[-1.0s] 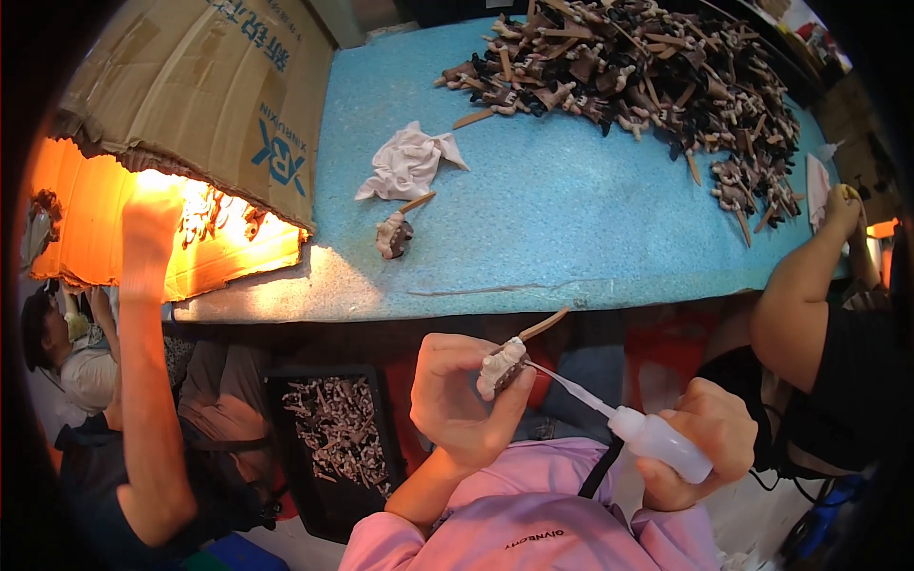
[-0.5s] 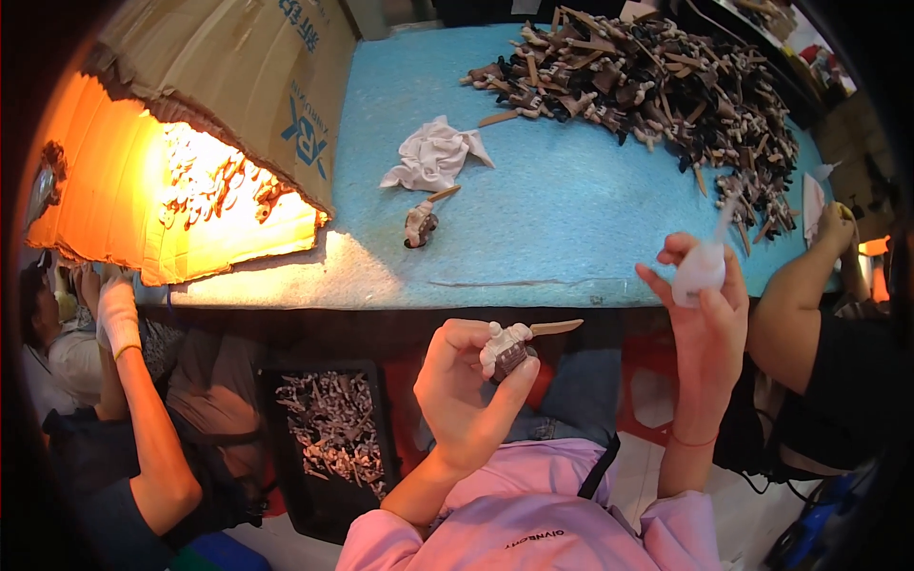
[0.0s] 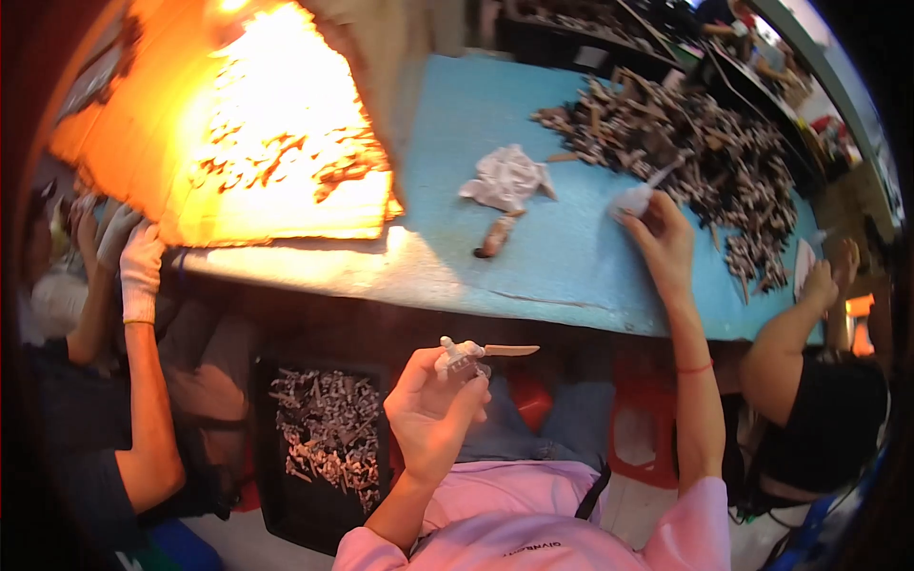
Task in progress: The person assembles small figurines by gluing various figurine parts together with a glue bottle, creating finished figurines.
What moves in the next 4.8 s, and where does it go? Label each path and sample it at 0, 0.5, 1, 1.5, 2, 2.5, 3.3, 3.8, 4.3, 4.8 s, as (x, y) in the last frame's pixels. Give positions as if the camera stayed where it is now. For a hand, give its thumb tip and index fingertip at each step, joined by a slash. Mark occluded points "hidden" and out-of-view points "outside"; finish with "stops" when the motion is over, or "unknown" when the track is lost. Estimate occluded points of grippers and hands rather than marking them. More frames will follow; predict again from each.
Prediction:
figurine with tan sword: (461, 360) (332, 398) (309, 406) (309, 394) (326, 394) (397, 396) (567, 351) (593, 342) (599, 353) (610, 364)
small gray-brown collar piece: hidden hidden hidden hidden hidden hidden (669, 309) (673, 347) (632, 364) (622, 373)
left hand: (481, 381)/(465, 354) (349, 411)/(330, 388) (324, 419)/(304, 398) (322, 407)/(300, 383) (339, 406)/(320, 383) (410, 411)/(389, 383) (570, 364)/(560, 332) (583, 347)/(593, 328) (587, 355)/(597, 340) (604, 367)/(601, 351)
right hand: (625, 222)/(635, 204) (315, 180)/(317, 178) (320, 98)/(326, 90) (320, 115)/(306, 96) (338, 86)/(306, 81) (609, 279)/(610, 263) (673, 310)/(663, 304) (681, 343)/(662, 328) (640, 364)/(632, 342) (632, 372)/(631, 352)

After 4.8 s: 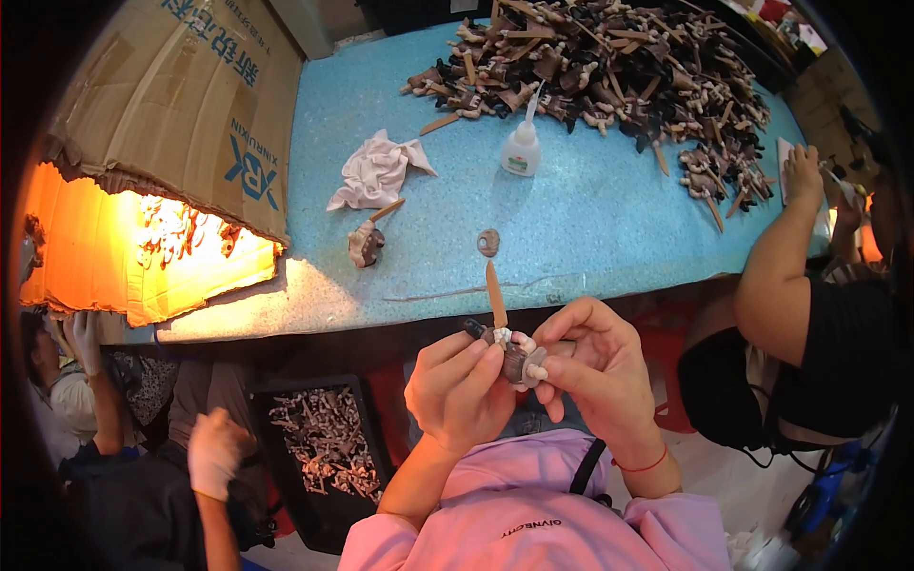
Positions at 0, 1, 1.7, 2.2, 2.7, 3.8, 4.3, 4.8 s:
figurine with tan sword: (516, 358) (528, 367) (541, 362) (559, 376) stops
small gray-brown collar piece: (533, 367) (546, 377) (556, 379) (568, 395) stops
left hand: (518, 357)/(494, 348) (519, 396)/(502, 326) (530, 389)/(523, 323) (542, 404)/(554, 335) (538, 399)/(548, 336) (538, 402)/(561, 336) stops
right hand: (544, 365)/(543, 338) (555, 379)/(574, 351) (562, 390)/(576, 358) (579, 395)/(579, 326) (570, 389)/(562, 317) (577, 391)/(565, 298) (573, 394)/(561, 295) (574, 395)/(566, 290)

